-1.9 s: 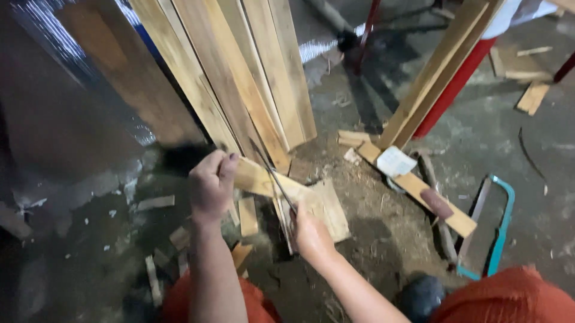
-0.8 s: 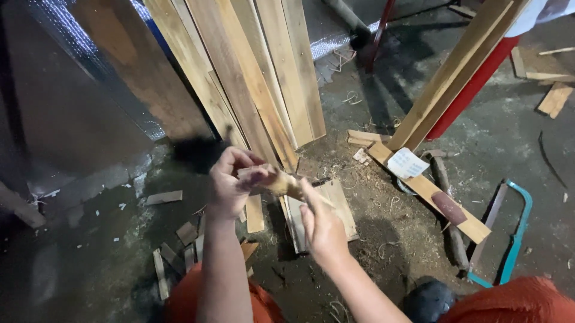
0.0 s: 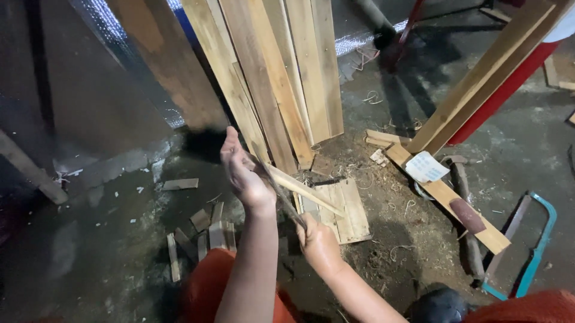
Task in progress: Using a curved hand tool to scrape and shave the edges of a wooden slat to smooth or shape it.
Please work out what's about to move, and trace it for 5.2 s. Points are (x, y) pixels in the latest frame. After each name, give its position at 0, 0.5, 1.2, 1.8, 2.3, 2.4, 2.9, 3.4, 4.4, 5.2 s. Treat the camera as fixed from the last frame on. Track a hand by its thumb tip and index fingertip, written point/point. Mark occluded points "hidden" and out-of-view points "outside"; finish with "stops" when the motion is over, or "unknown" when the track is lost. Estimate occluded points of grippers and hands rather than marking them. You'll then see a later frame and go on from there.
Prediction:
short pale wooden slat: (289, 182) (280, 186) (276, 189) (272, 191) (277, 187) (274, 189) stops
curved metal blade knife: (282, 196) (285, 199) (282, 206) (318, 214) (284, 206) (304, 210) (301, 212) (310, 214) (317, 211) (311, 213)
left hand: (235, 154)/(233, 132) (227, 161)/(225, 138) (212, 162)/(212, 147) (207, 160)/(206, 145) (212, 156)/(213, 143) (205, 157)/(209, 147) (208, 154)/(204, 155) (209, 157)/(203, 153) stops
right hand: (299, 225)/(302, 228) (302, 233)/(306, 229) (303, 237)/(305, 235) (328, 236)/(327, 237) (301, 235)/(304, 237) (318, 236)/(319, 237) (308, 233)/(313, 234) (326, 236)/(325, 234) (328, 238)/(327, 237) (326, 237)/(326, 240)

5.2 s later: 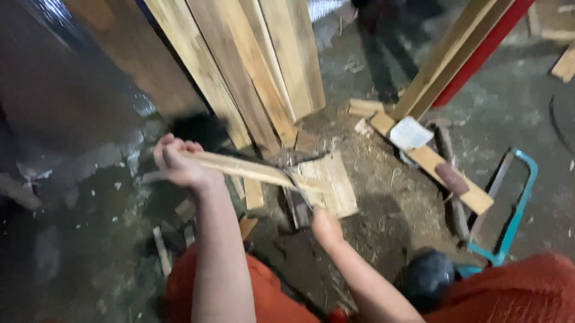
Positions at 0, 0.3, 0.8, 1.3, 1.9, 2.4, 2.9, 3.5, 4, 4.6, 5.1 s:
short pale wooden slat: (253, 170) (255, 168) (253, 166) (255, 168) (258, 168) (259, 167) (254, 169) (261, 168) (259, 169) (264, 170) (272, 168)
curved metal blade knife: (300, 190) (279, 188) (299, 169) (293, 177) (303, 168) (334, 175) (305, 180) (280, 176) (279, 170) (292, 153) (271, 159)
left hand: (179, 143)/(170, 136) (181, 140)/(171, 132) (181, 138)/(173, 132) (186, 136)/(179, 127) (189, 138)/(181, 129) (188, 134)/(180, 126) (182, 141)/(175, 134) (206, 140)/(197, 130) (204, 141)/(194, 131) (219, 137)/(214, 130) (238, 138)/(232, 135)
right hand: (316, 213)/(317, 216) (296, 215)/(300, 214) (300, 193)/(312, 182) (293, 193)/(302, 176) (308, 193)/(308, 180) (340, 189)/(339, 177) (306, 197)/(309, 178) (293, 198)/(291, 175) (293, 199)/(290, 179) (308, 179)/(302, 156) (291, 193)/(284, 167)

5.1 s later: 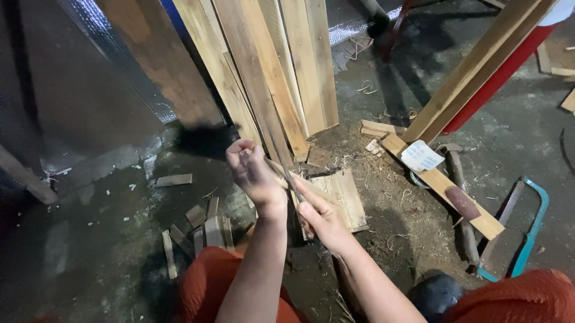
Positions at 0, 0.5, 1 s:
short pale wooden slat: (287, 179) (278, 180) (269, 180)
curved metal blade knife: (286, 170) (327, 199) (316, 194)
left hand: (258, 147)/(253, 145) (221, 140)/(218, 134) (196, 146)/(192, 141)
right hand: (303, 204)/(298, 179) (332, 192)/(325, 212) (320, 211)/(319, 223)

